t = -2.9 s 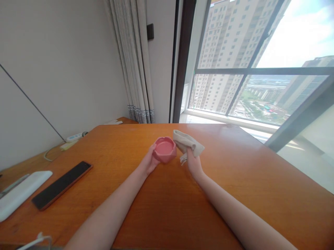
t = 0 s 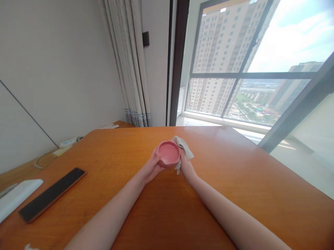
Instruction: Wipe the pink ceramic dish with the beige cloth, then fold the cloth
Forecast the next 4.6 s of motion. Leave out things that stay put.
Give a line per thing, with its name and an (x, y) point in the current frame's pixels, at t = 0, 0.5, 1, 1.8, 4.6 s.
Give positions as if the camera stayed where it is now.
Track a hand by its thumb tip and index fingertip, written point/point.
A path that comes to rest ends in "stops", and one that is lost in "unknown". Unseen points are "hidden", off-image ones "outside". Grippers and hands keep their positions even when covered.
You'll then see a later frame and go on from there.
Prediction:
pink ceramic dish: (168, 153) (163, 150) (162, 158) (159, 155) (161, 159)
beige cloth: (183, 149) (179, 149) (176, 150) (173, 160) hidden
left hand: (162, 155)/(164, 145) (162, 155)/(159, 144) (156, 150)/(158, 147) (149, 149)/(153, 147) (156, 152)/(158, 153)
right hand: (181, 149)/(177, 146) (175, 152)/(173, 147) (172, 155)/(169, 147) (170, 155)/(168, 149) unknown

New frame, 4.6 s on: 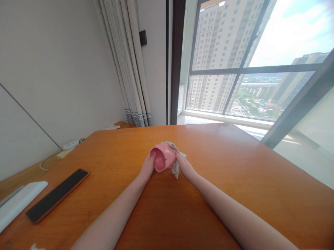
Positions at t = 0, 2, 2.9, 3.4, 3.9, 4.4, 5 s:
pink ceramic dish: (162, 158) (214, 147) stops
beige cloth: hidden (170, 167) (180, 155) (169, 163) (167, 156) (167, 156) (165, 162)
left hand: (156, 150)/(160, 151) (166, 158)/(166, 157) (166, 164)/(167, 160) (166, 165)/(167, 160) (154, 166)/(160, 163) (164, 164)/(164, 156) (163, 163)/(161, 154)

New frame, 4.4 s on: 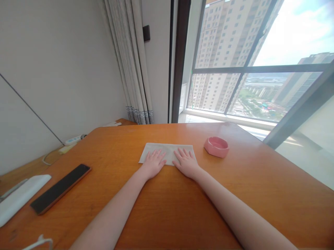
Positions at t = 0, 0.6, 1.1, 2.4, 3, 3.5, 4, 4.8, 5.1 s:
beige cloth: (168, 154) (166, 160) (168, 154) (163, 155) (162, 156) (162, 158) stops
left hand: (165, 161)/(165, 154) (164, 160)/(162, 152) (148, 155)/(145, 156) (139, 153)/(141, 146) (151, 146)/(146, 139) (164, 163)/(167, 154) (171, 164)/(173, 155) (160, 155)/(157, 149) (152, 153)/(153, 147)

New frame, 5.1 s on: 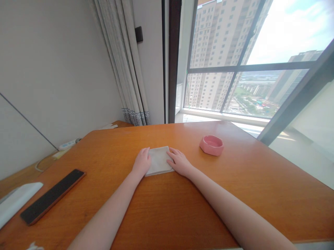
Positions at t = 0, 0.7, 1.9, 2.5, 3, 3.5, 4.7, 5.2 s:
pink ceramic dish: (212, 145) (212, 145) (212, 145) (212, 145) (212, 145) hidden (118, 146) (114, 150)
beige cloth: (159, 160) (182, 170) (249, 180) stops
left hand: (149, 155)/(150, 148) (157, 160)/(159, 154) (164, 166)/(170, 159) (163, 168)/(169, 157) (166, 167)/(168, 158) (166, 167)/(167, 158) (127, 152)/(124, 149) (122, 154)/(119, 150)
right hand: (168, 160)/(166, 153) (168, 178)/(165, 162) (161, 165)/(155, 154) (162, 167)/(152, 159) (181, 149)/(178, 139) unknown

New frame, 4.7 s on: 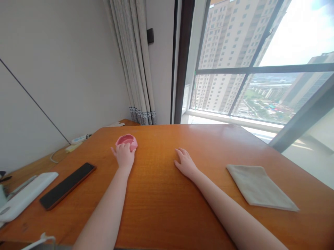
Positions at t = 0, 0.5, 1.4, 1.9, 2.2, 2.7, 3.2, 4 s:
pink ceramic dish: (127, 143) (122, 147) stops
beige cloth: (259, 187) (259, 187) (210, 176) (119, 178) (109, 178) stops
left hand: (134, 149)/(131, 146) (130, 151)/(127, 147) (185, 171)/(188, 165) (127, 182)/(123, 176) (118, 168)/(117, 164) (168, 155)/(170, 157) stops
right hand: (177, 161)/(175, 150) (176, 161)/(175, 151) (207, 175)/(205, 178) (188, 170)/(187, 168) (180, 162)/(181, 155) (173, 156)/(171, 154) (171, 154)/(170, 155) (171, 154)/(170, 155)

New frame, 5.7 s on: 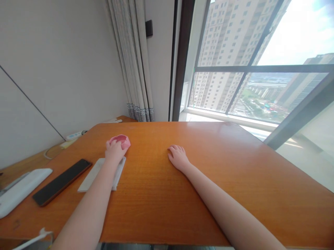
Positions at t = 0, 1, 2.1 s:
pink ceramic dish: (119, 144) (167, 145) (166, 148)
beige cloth: (103, 174) (103, 174) (116, 170)
left hand: (128, 147)/(123, 143) (170, 156)/(171, 148) (115, 165)/(104, 153)

